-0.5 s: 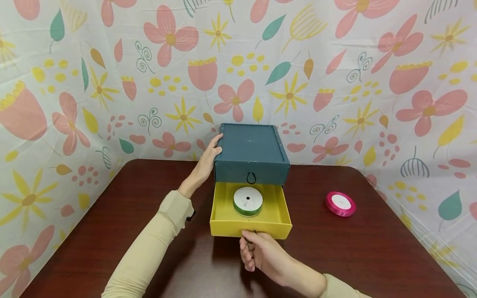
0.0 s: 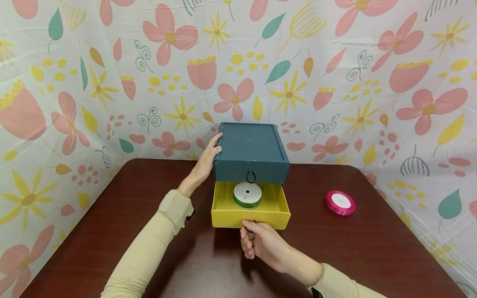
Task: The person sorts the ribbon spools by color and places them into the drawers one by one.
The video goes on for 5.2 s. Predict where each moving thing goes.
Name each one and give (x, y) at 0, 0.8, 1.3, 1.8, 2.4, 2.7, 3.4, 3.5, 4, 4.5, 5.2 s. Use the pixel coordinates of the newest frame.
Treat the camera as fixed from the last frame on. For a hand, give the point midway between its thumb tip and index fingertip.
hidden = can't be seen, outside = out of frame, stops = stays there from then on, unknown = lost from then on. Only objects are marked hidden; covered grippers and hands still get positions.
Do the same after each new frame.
yellow drawer with black loop handle: (250, 212) (249, 201) (249, 197) (249, 192) stops
green ribbon spool: (247, 195) (247, 186) (246, 184) hidden hidden hidden hidden hidden hidden hidden hidden
yellow drawer with black loop handle: hidden hidden hidden (247, 209) (247, 209) (247, 209) (247, 208) (247, 209) (247, 214) (247, 219) (248, 225)
right hand: (251, 230) (250, 213) (249, 205) (249, 199) (247, 218) (246, 214) (247, 215) (246, 216) (247, 227) (248, 238) (248, 252)

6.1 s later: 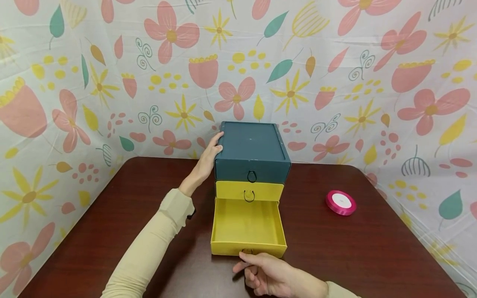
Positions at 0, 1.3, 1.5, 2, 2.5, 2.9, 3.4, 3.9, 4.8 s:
pink ribbon spool: (341, 202) (341, 202) (341, 202) (340, 203) (339, 202) (335, 205) (324, 205) (311, 205) (277, 214)
right hand: (245, 264) (330, 172) (335, 176) (338, 193) (338, 197) (334, 199) (322, 200) (310, 201) (277, 214)

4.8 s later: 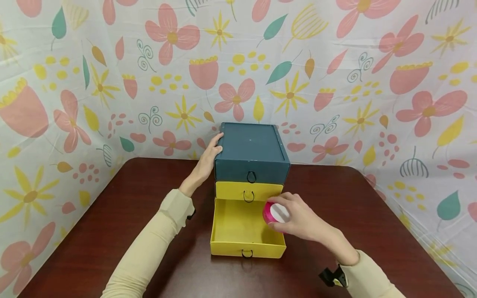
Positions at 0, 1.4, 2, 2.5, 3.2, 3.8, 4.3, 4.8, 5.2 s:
pink ribbon spool: (277, 214) (248, 221) (246, 221) (244, 221) (245, 221) (244, 221) (244, 220) (245, 215) (246, 211)
right hand: (276, 214) (248, 222) (246, 222) (249, 220) (249, 277) (245, 257) (248, 255) (251, 249) (252, 243)

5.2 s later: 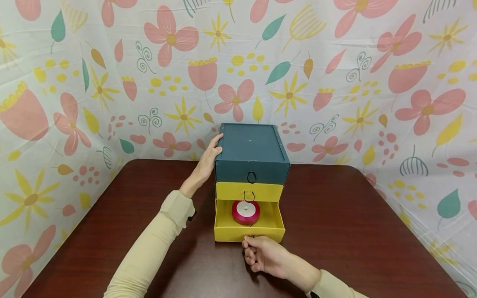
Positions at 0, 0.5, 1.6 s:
yellow drawer with black loop handle: (249, 225) (249, 221) (247, 210)
right hand: (253, 243) (252, 235) (252, 216)

